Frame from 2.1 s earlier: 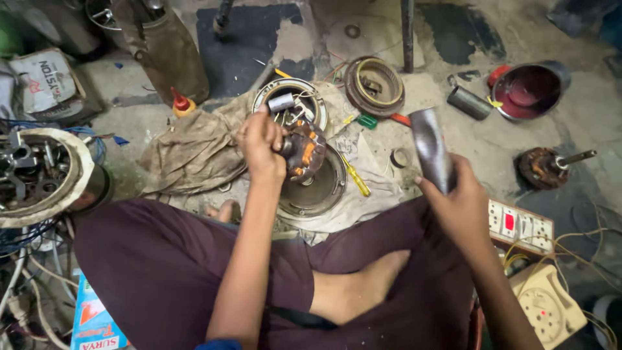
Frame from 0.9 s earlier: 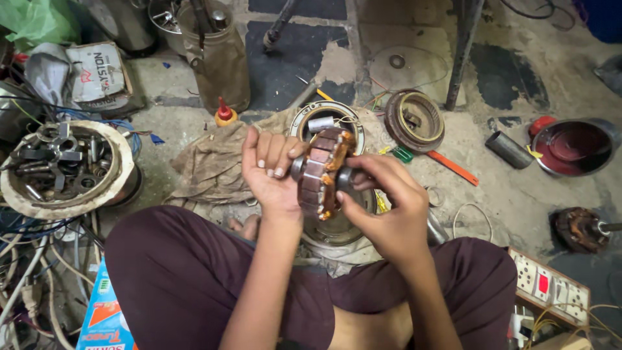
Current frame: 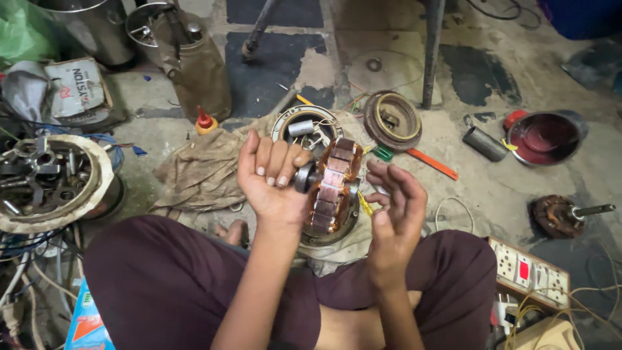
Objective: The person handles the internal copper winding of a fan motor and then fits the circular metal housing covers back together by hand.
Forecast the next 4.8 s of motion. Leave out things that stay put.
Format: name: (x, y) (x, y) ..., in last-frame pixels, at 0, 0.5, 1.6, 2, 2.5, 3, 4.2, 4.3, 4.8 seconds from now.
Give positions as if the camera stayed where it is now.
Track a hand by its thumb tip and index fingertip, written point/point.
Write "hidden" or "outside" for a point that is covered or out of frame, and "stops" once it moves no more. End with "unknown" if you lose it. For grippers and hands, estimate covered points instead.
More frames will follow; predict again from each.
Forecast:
copper-wound fan stator with shaft: (333, 185) (363, 211) (426, 223) (433, 232) (424, 232) (427, 237) (417, 235) (419, 234) (413, 233)
left hand: (250, 133)/(256, 173) (328, 142)/(333, 175) (424, 297)/(411, 192) (436, 284)/(431, 211) (429, 279)/(432, 214) (419, 276)/(413, 206) (405, 275)/(409, 197) (409, 276)/(408, 199) (412, 274)/(408, 204)
right hand: (379, 211)/(396, 183) (405, 214)/(381, 162) (446, 213)/(408, 182) (445, 222)/(417, 194) (439, 225)/(405, 201) (459, 218)/(419, 186) (454, 222)/(416, 191) (454, 223)/(416, 193) (447, 225)/(410, 197)

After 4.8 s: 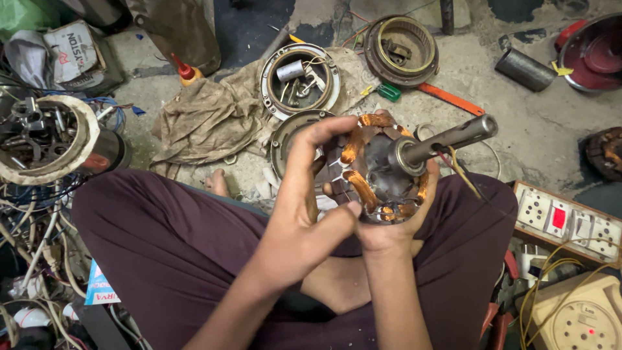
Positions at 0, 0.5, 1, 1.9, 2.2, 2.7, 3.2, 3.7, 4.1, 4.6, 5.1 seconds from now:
copper-wound fan stator with shaft: (377, 167) (374, 169) (371, 172) (396, 175) (394, 178) (400, 178) (394, 183) (392, 188) (397, 182) (397, 180) (395, 191)
left hand: (353, 207)/(346, 126) (344, 206)/(341, 123) (350, 203)/(337, 120) (360, 195)/(373, 173) (350, 200)/(372, 175) (344, 203)/(350, 192) (347, 222)/(346, 194) (350, 207)/(352, 192) (349, 225)/(364, 214) (330, 227)/(380, 208) (331, 230)/(370, 202)
right hand: (434, 161)/(389, 131) (432, 162)/(389, 132) (430, 160)/(385, 127) (438, 153)/(379, 128) (436, 154)/(380, 124) (431, 148)/(388, 126) (430, 148)/(378, 128) (425, 151)/(382, 132) (428, 151)/(387, 128) (437, 152)/(391, 128) (432, 148)/(378, 123)

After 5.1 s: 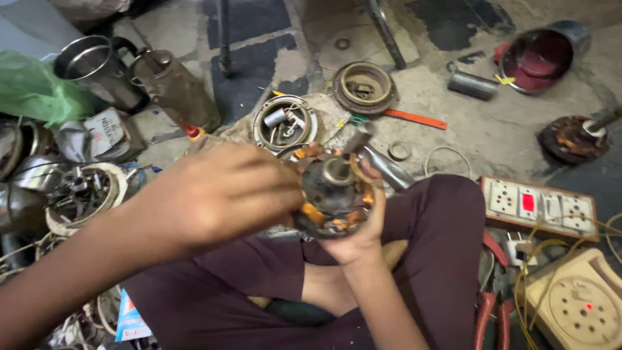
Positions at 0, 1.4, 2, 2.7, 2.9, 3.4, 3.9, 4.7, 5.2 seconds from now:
copper-wound fan stator with shaft: (331, 192) (341, 217) (336, 222) (311, 217) (302, 221) (297, 220) (293, 219) stops
left hand: (272, 220)/(294, 194) (274, 267)/(277, 226) (307, 280)/(284, 181) (257, 186)/(283, 166) (254, 187)/(292, 174) (274, 194)/(307, 171) (270, 196)/(293, 172) (273, 199)/(300, 177) (267, 203)/(288, 181)
right hand: (367, 158)/(320, 145) (396, 187)/(336, 154) (401, 195)/(340, 166) (360, 177)/(306, 167) (356, 180)/(315, 176) (389, 151)/(350, 158) (387, 150)/(353, 156) (355, 171)/(340, 169) (340, 203)/(318, 192)

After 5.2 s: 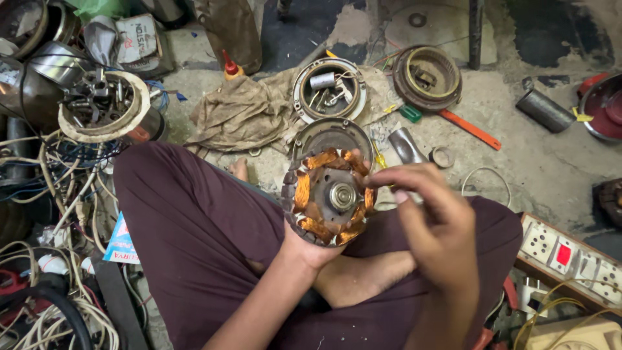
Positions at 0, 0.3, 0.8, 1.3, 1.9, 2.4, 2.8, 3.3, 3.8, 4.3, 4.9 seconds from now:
copper-wound fan stator with shaft: (329, 197) (324, 203) (316, 221) (314, 222) (314, 206) (322, 195) (365, 173) (379, 176) (385, 174) (381, 172) (365, 175)
left hand: (310, 170)/(341, 154) (315, 170)/(351, 159) (305, 171)/(325, 161) (307, 169)/(323, 163) (300, 172)/(317, 147) (300, 163)/(331, 149) (346, 137)/(359, 115) (319, 212)/(292, 131) (295, 213)/(271, 146) (304, 208)/(289, 151) (369, 150)/(374, 135)
right hand: (399, 197)/(381, 178) (374, 216)/(357, 188) (377, 225)/(374, 214) (376, 232)/(376, 220) (477, 192)/(455, 200) (387, 168)/(374, 145) (435, 164)/(380, 132) (435, 168)/(396, 128) (436, 169)/(395, 126) (428, 165)/(390, 130) (399, 168)/(381, 144)

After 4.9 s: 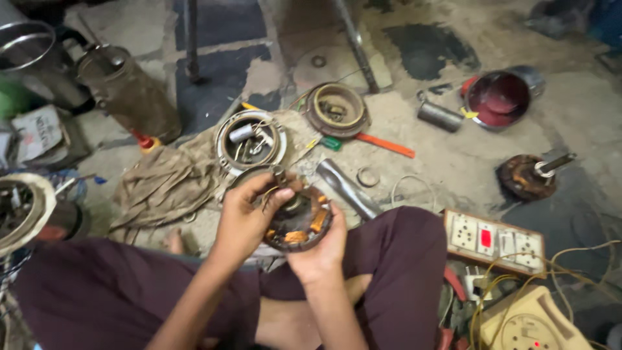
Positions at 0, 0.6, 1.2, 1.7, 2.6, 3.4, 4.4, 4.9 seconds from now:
copper-wound fan stator with shaft: (294, 216) (261, 164) (266, 177) (271, 191) (329, 148) (389, 107) (391, 117) (391, 117)
round orange and cream housing cover: (250, 185) (250, 185) (250, 185) (250, 185) (250, 185) (250, 185) (250, 185) (268, 216)
left hand: (289, 194)/(291, 179) (218, 131)/(230, 134) (215, 143)/(227, 143) (214, 148)/(231, 147) (328, 119)/(329, 109) (391, 96)/(391, 88) (255, 149)/(256, 144) (239, 209)/(236, 197)
right hand: (326, 200)/(303, 184) (353, 187)/(325, 177) (290, 203)/(290, 202) (299, 188)/(290, 213) (434, 208)/(406, 207) (458, 225)/(434, 222) (458, 214)/(443, 212) (302, 213)/(309, 202)

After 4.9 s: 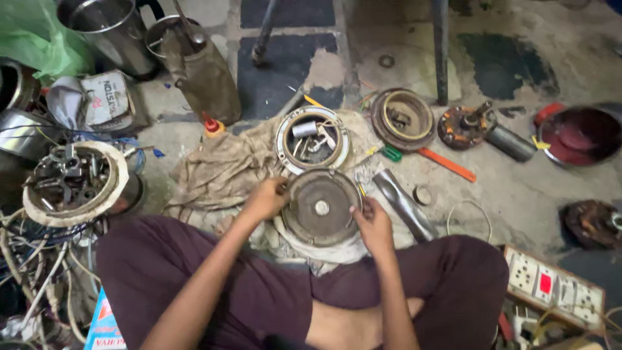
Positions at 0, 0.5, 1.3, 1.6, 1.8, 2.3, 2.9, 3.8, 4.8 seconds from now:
round orange and cream housing cover: (322, 207) (340, 207) (329, 202) (307, 211) (299, 225) (294, 231) (296, 231) (442, 209) (415, 190)
left hand: (289, 194)/(287, 181) (285, 165)/(283, 168) (326, 190)/(325, 177) (303, 197)/(309, 185) (308, 209)/(308, 197) (307, 211)/(295, 189) (308, 215)/(298, 193) (336, 123)/(344, 109) (339, 112)/(341, 107)
right hand: (354, 209)/(361, 199) (380, 199)/(378, 211) (322, 221)/(338, 199) (296, 227)/(314, 190) (300, 225)/(311, 193) (299, 233)/(306, 205) (300, 235)/(312, 209) (468, 223)/(460, 204) (458, 215)/(452, 199)

